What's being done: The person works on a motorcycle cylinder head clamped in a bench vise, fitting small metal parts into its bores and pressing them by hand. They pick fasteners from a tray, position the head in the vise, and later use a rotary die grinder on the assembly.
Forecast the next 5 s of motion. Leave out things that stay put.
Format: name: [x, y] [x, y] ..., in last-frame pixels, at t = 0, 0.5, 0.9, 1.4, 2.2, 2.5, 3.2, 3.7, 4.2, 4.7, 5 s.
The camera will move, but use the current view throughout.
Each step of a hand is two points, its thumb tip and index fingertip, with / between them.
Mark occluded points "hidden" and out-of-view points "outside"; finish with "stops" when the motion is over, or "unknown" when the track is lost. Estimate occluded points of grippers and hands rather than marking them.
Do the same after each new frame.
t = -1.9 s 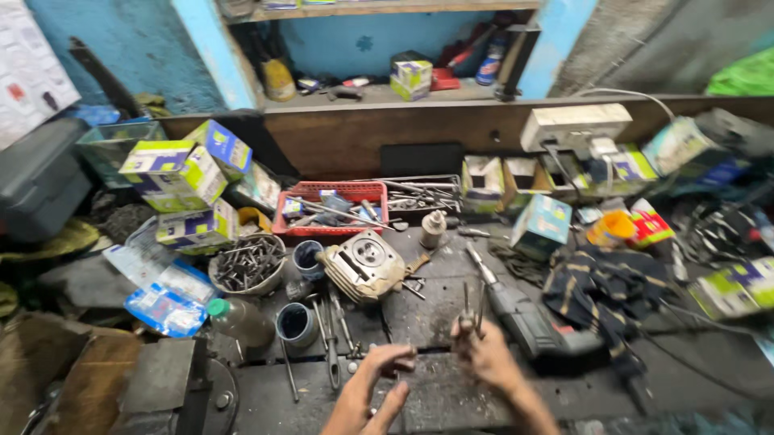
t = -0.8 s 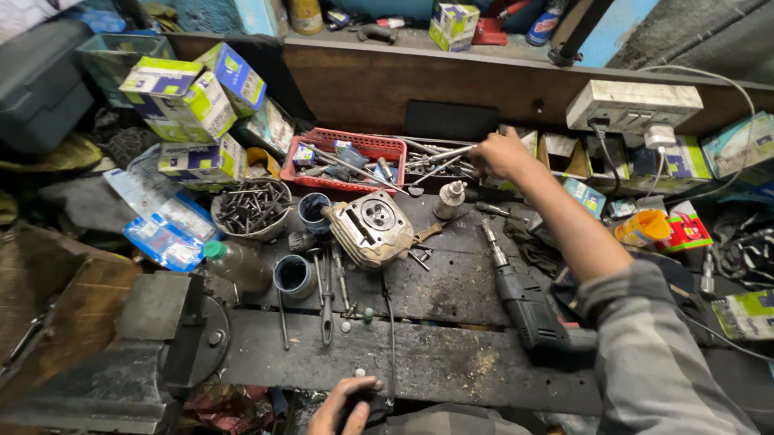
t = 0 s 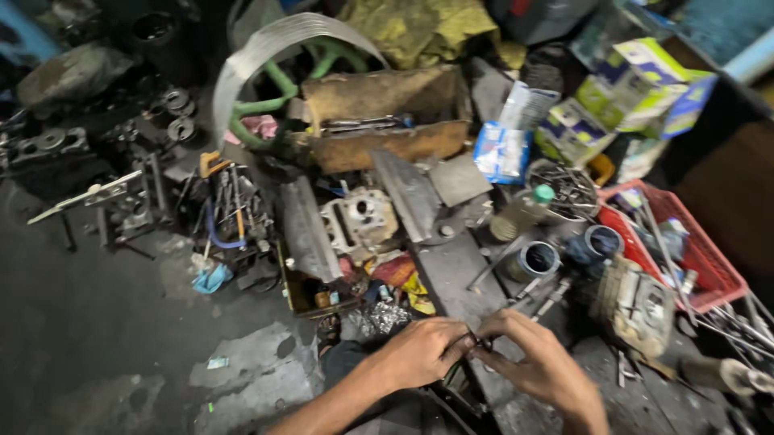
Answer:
steel engine valve: [476, 341] [384, 299] [356, 325] [356, 341] stops
left hand: [467, 344]/[460, 340] [327, 338]/[334, 319] [327, 346]/[335, 330] [338, 343]/[345, 330] [349, 340]/[348, 323] [349, 341]/[348, 326] [353, 342]/[354, 326] [352, 342]/[352, 324] [354, 346]/[354, 329] [354, 345]/[354, 330] [356, 340]/[356, 326]
right hand: [475, 355]/[479, 332] [396, 291]/[415, 285] [363, 316]/[382, 314] [527, 279]/[548, 262] [503, 265]/[527, 270] [504, 263]/[528, 266] [507, 271]/[528, 265] [519, 278]/[525, 258] [510, 265]/[556, 240] [518, 272]/[529, 269] [516, 272]/[538, 259]

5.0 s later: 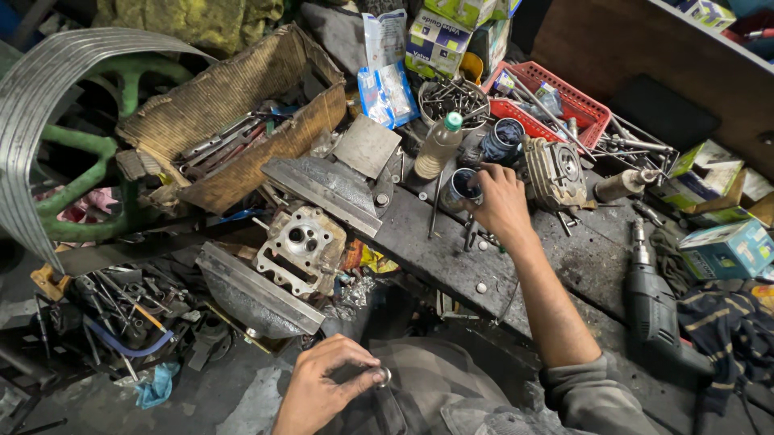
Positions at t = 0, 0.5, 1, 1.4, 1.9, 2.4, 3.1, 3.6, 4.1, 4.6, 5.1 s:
steel engine valve: [381, 376] [384, 371] [382, 372] [376, 365] [377, 305] [395, 301] [382, 287] [402, 304] [418, 310] [396, 302] [396, 303]
left hand: [380, 376]/[371, 363] [384, 371]/[376, 359] [382, 371]/[373, 360] [373, 367]/[367, 357] [355, 317]/[357, 321] [390, 308]/[390, 316] [381, 310]/[356, 311] [407, 315]/[370, 322] [422, 321]/[385, 322] [396, 321]/[362, 323] [396, 321]/[364, 327]
right hand: [462, 204]/[474, 182] [457, 208]/[465, 180] [455, 209]/[461, 195] [452, 203]/[470, 170] [492, 240]/[413, 218] [476, 309]/[410, 255] [396, 313]/[398, 276] [413, 353]/[412, 269] [473, 346]/[428, 271] [419, 323]/[405, 267] [412, 357]/[404, 311]

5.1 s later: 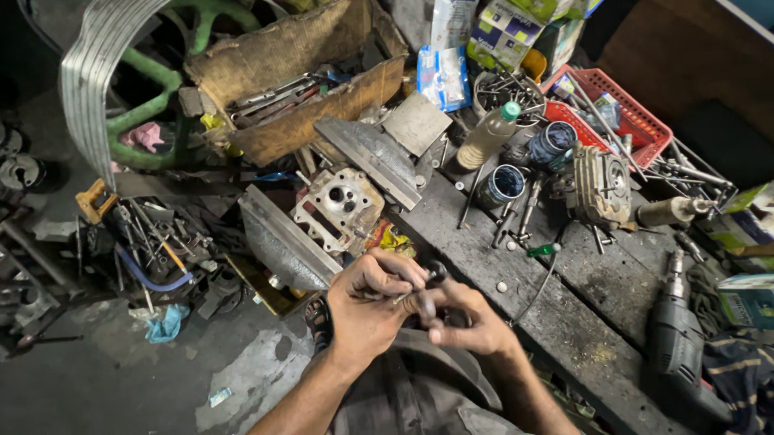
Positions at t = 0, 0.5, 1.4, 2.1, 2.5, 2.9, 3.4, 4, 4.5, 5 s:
steel engine valve: [429, 277] [436, 278] [412, 258] [414, 261] [409, 264] [365, 263] [346, 285] [342, 248] [335, 204] [336, 202]
left hand: [427, 293]/[394, 293] [428, 286]/[407, 291] [419, 269]/[385, 272] [419, 268]/[387, 270] [410, 267]/[378, 269] [365, 275]/[334, 267] [345, 299]/[317, 283] [322, 295]/[325, 291] [277, 164]/[266, 155] [282, 165]/[271, 156]
right hand: [428, 339]/[427, 293] [455, 332]/[437, 252] [425, 289]/[427, 256] [417, 308]/[435, 240] [409, 306]/[431, 229] [399, 352]/[417, 268] [411, 352]/[377, 292] [349, 262]/[374, 262] [350, 207]/[353, 195] [340, 225]/[334, 209]

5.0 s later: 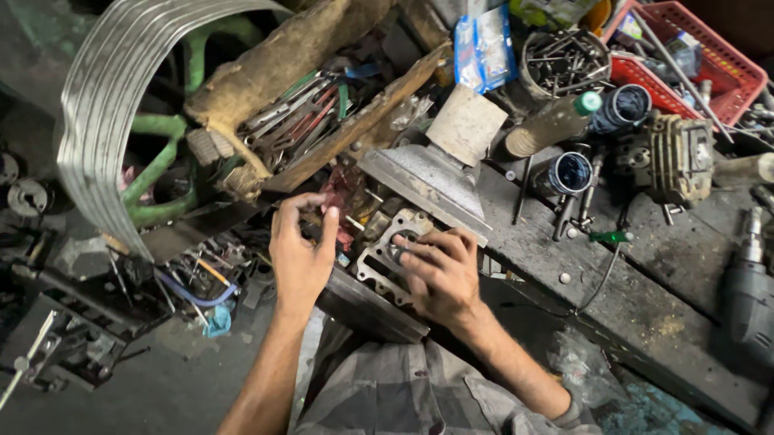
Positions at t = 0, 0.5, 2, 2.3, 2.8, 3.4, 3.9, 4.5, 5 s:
left hand: [332, 211]/[317, 202] [332, 214]/[320, 205] [356, 224]/[373, 226] [351, 221]/[374, 230] [341, 222]/[365, 238] [325, 212]/[346, 222] [329, 202]/[356, 210] [411, 205]/[422, 207] [551, 224]/[550, 224]
right hand: [407, 267]/[403, 258] [396, 284]/[399, 254] [402, 288]/[389, 245] [403, 287]/[393, 251] [405, 284]/[389, 249] [390, 282]/[382, 242] [390, 285]/[389, 246] [514, 291]/[532, 268] outside

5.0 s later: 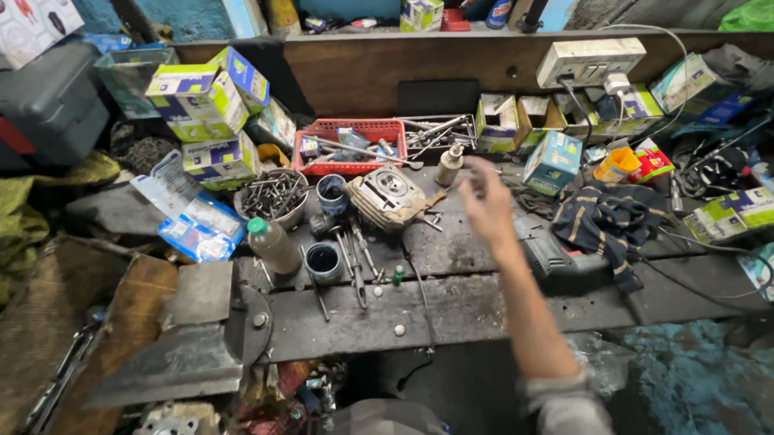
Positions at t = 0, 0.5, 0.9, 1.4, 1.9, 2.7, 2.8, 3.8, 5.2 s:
steel engine valve: hidden hidden [434, 156] [241, 343] outside hidden hidden hidden [157, 407]
left hand: [322, 309]/[337, 304] [287, 298]/[301, 293] [179, 316]/[195, 309] outside/[68, 423] outside outside outside outside [160, 434]/outside
right hand: [460, 184]/[463, 163] [460, 130]/[457, 116] [423, 160]/[435, 143] [250, 349]/[258, 301] outside/[144, 421] [321, 281]/[332, 264] [327, 280]/[339, 265] [319, 281]/[336, 266] [280, 415]/[245, 354]

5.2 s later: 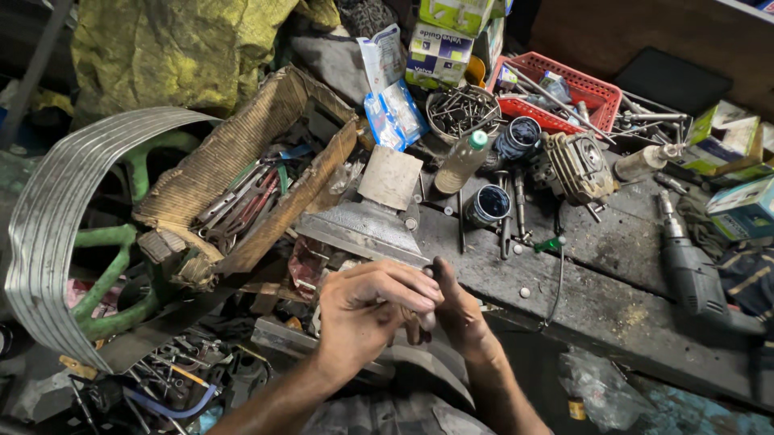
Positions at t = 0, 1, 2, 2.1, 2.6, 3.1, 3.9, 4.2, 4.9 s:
steel engine valve: [427, 274] [438, 287] [419, 272] [427, 278] [434, 284] [445, 297] [443, 303] [442, 301] [438, 308]
left hand: [414, 297]/[421, 300] [441, 305]/[395, 298] [412, 285]/[386, 286] [423, 288]/[395, 290] [431, 310]/[401, 295] [434, 317]/[409, 311] [434, 319]/[407, 308] [436, 322]/[406, 310] [438, 326]/[404, 319]
right hand: [485, 326]/[441, 257] [428, 351]/[457, 254] [418, 315]/[413, 283] [422, 313]/[436, 260] [516, 330]/[445, 307] [525, 324]/[459, 279] [530, 328]/[472, 271] [526, 331]/[466, 280] [437, 360]/[455, 282]

